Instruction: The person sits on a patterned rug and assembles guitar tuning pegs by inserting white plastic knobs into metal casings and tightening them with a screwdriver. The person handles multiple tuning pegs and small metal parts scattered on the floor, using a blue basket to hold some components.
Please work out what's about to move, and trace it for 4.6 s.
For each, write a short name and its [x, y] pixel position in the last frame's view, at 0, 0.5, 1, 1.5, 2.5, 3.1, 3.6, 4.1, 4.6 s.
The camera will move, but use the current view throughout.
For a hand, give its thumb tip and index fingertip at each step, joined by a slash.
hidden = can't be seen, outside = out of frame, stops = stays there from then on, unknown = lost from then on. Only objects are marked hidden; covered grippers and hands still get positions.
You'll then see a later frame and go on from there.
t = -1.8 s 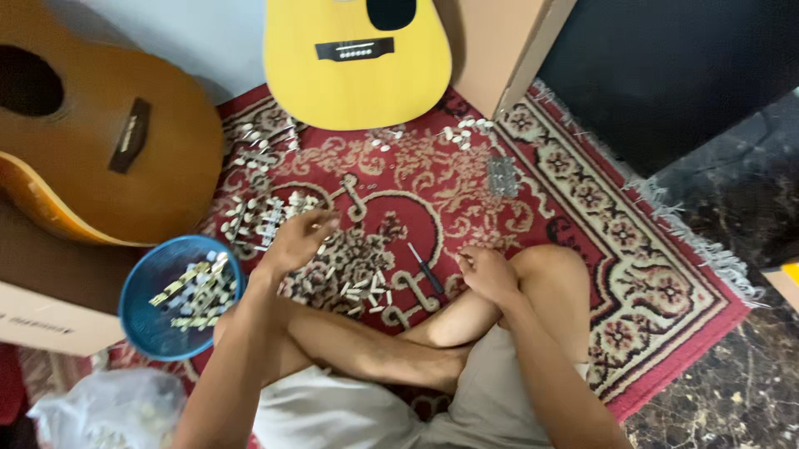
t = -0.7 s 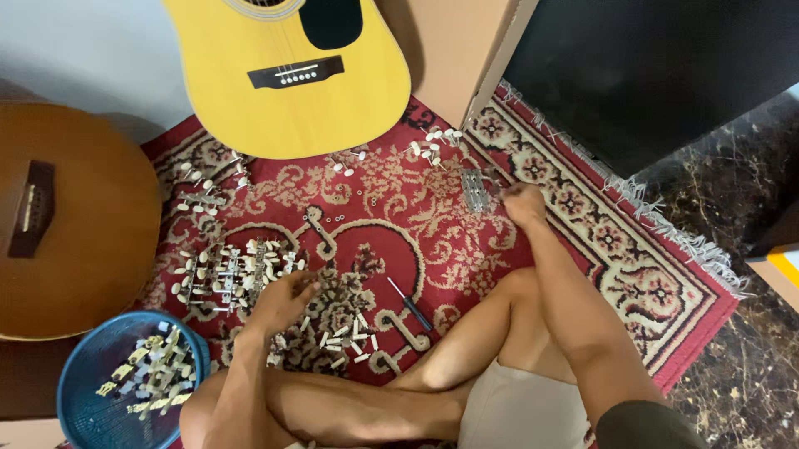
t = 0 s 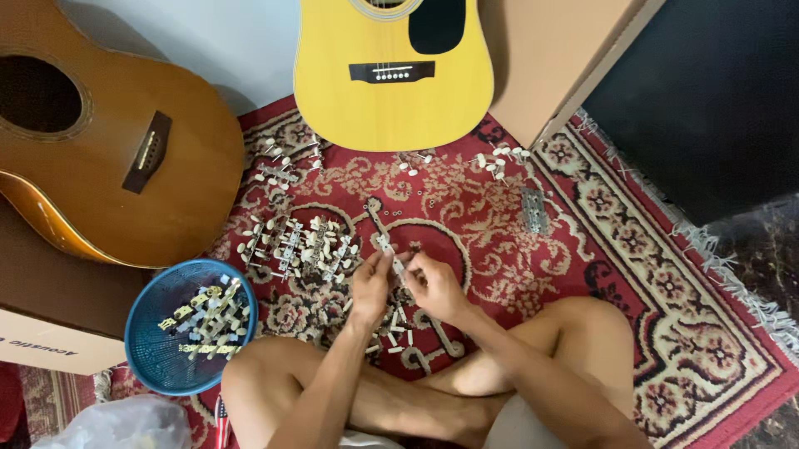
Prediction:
metal tuner mounting plate: [391, 256] [371, 235] [384, 239] [412, 255] [410, 246] stops
tuning peg with white knob: [413, 171] [406, 171] [412, 206] [422, 246] [415, 234] [415, 231] stops
left hand: [391, 250]/[399, 247] [370, 237]/[381, 241] [381, 237]/[389, 230] [408, 256]/[417, 253] [407, 247]/[417, 245] [406, 247]/[416, 247] [406, 250]/[414, 245] [406, 249]/[416, 246] [406, 247]/[413, 239]
right hand: [406, 274]/[409, 275] [409, 179]/[415, 171] [417, 212]/[420, 207] [416, 257]/[416, 252] [414, 251]/[415, 245] [414, 247]/[414, 238] stops

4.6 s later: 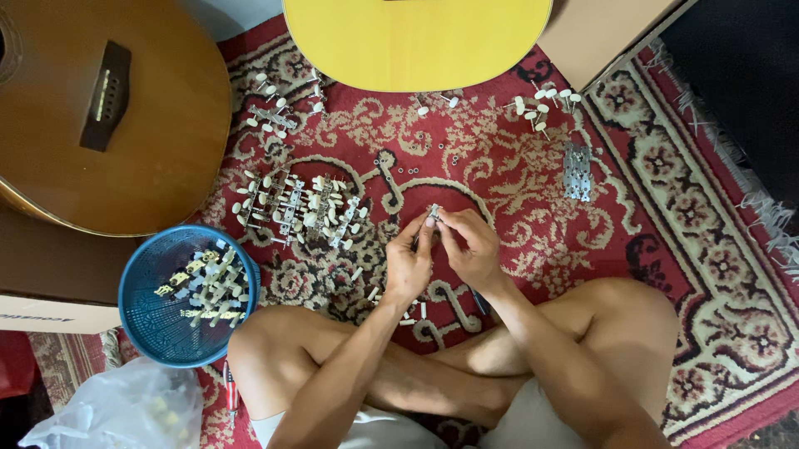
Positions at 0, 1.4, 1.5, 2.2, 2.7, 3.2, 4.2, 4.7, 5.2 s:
metal tuner mounting plate: [432, 216] [432, 216] [434, 216] [435, 216] [416, 214] [422, 213] [416, 204] stops
tuning peg with white knob: [442, 220] [444, 221] [446, 223] [444, 225] [438, 219] [482, 177] [450, 120] [447, 196] [435, 214]
left hand: [428, 222]/[436, 212] [429, 221]/[437, 215] [431, 224]/[438, 217] [429, 226]/[433, 217] [417, 220]/[427, 222] [419, 214]/[428, 230] [413, 217]/[423, 218] [413, 216]/[427, 209] [419, 221]/[428, 214]
right hand: [436, 223]/[433, 213] [438, 223]/[440, 224] [441, 224]/[447, 228] [438, 227]/[450, 242] [442, 219]/[436, 219] [480, 178]/[479, 178] [444, 129]/[443, 120] [440, 203]/[439, 198] [435, 213]/[434, 207]

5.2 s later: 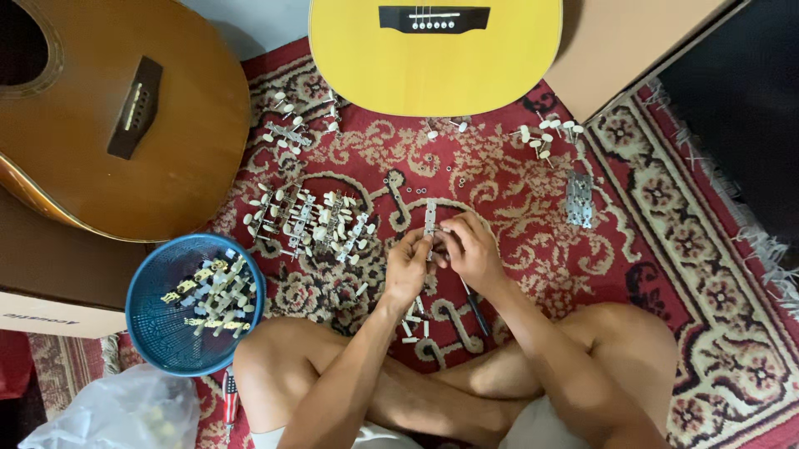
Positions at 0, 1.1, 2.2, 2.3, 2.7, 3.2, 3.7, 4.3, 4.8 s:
metal tuner mounting plate: [429, 221] [436, 218] [439, 218] [437, 215] [434, 213] [434, 214] [425, 216] [533, 191] [608, 190]
left hand: [427, 239]/[435, 232] [432, 242]/[439, 232] [436, 243]/[444, 235] [437, 241]/[446, 234] [432, 239]/[443, 229] [435, 238]/[443, 232] [425, 231]/[427, 229] [440, 239]/[444, 235] [443, 245]/[448, 245]
right hand: [443, 232]/[443, 225] [441, 230]/[444, 227] [444, 227]/[451, 228] [442, 229]/[447, 228] [442, 227]/[447, 226] [442, 228]/[443, 221] [454, 230]/[443, 230] [530, 210]/[532, 202] [615, 196]/[617, 196]

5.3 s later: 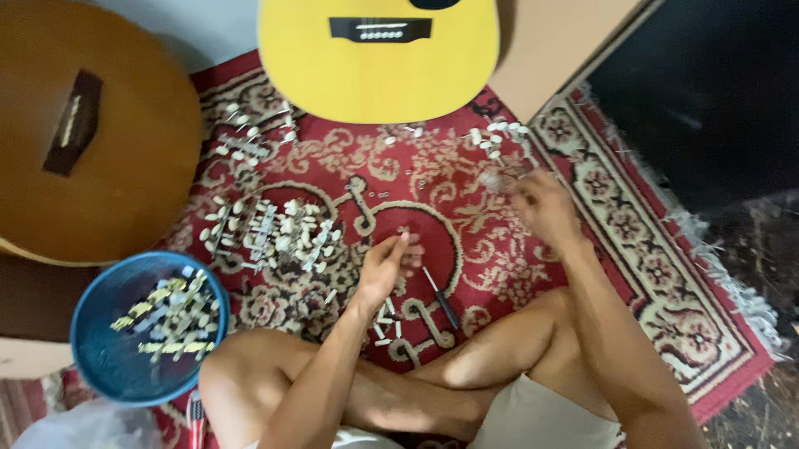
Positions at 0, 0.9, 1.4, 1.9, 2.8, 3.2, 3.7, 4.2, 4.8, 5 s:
metal tuner mounting plate: [499, 182] [390, 241] [397, 227] [405, 230] [400, 245] [400, 229] stops
tuning peg with white knob: hidden [425, 226] [419, 224] [420, 227] [407, 228] [410, 233] stops
left hand: [405, 235]/[417, 238] [387, 243]/[398, 225] [395, 244]/[401, 227] [401, 249]/[409, 237] [395, 235]/[403, 226] [395, 234]/[405, 233] [401, 234]/[411, 229] [401, 231]/[410, 224] stops
right hand: [515, 196]/[511, 192] [430, 236]/[423, 224] [417, 229]/[418, 219] [416, 231]/[418, 223] [409, 232]/[400, 223] [404, 236]/[405, 231] stops

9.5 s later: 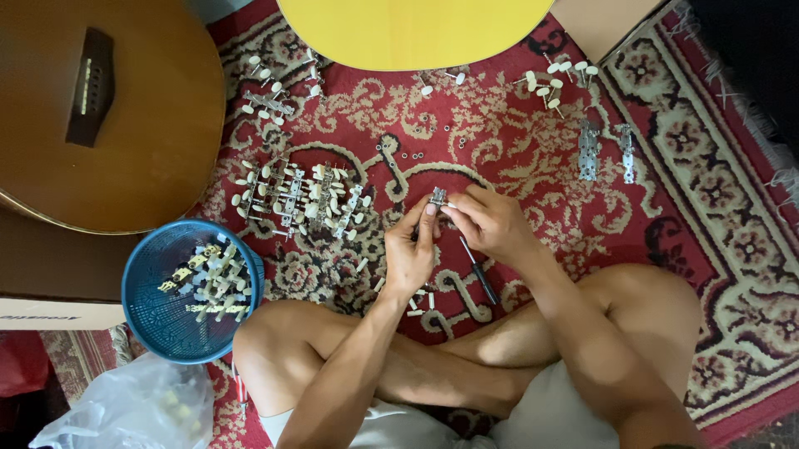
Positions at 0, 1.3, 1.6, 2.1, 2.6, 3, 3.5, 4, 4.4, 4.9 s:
metal tuner mounting plate: [437, 200] [429, 204] [417, 200] [417, 221] [437, 220] [556, 144] [620, 147] [622, 153] stops
metal tuner mounting plate: [592, 153] [592, 153] [592, 153] [592, 153] [592, 153] [592, 153] [592, 153] [527, 171] [456, 227] [436, 211]
tuning peg with white knob: [447, 205] [440, 210] [454, 197] [463, 213] [471, 227] hidden hidden hidden hidden [455, 212]
left hand: [432, 211]/[440, 196] [425, 215]/[428, 201] [417, 206]/[422, 199] [416, 209]/[419, 209] [431, 216]/[430, 217] [439, 213]/[440, 212] [442, 218]/[447, 221] [429, 205]/[450, 211] [452, 217]/[463, 221] [434, 212]/[439, 201]
right hand: [448, 207]/[447, 205] [435, 212]/[437, 215] [456, 199]/[455, 201] [564, 165]/[569, 160] [441, 240]/[446, 228] [537, 170]/[544, 174] [601, 158]/[608, 154] [542, 178]/[547, 171] [470, 225]/[453, 205] [453, 218]/[450, 208]

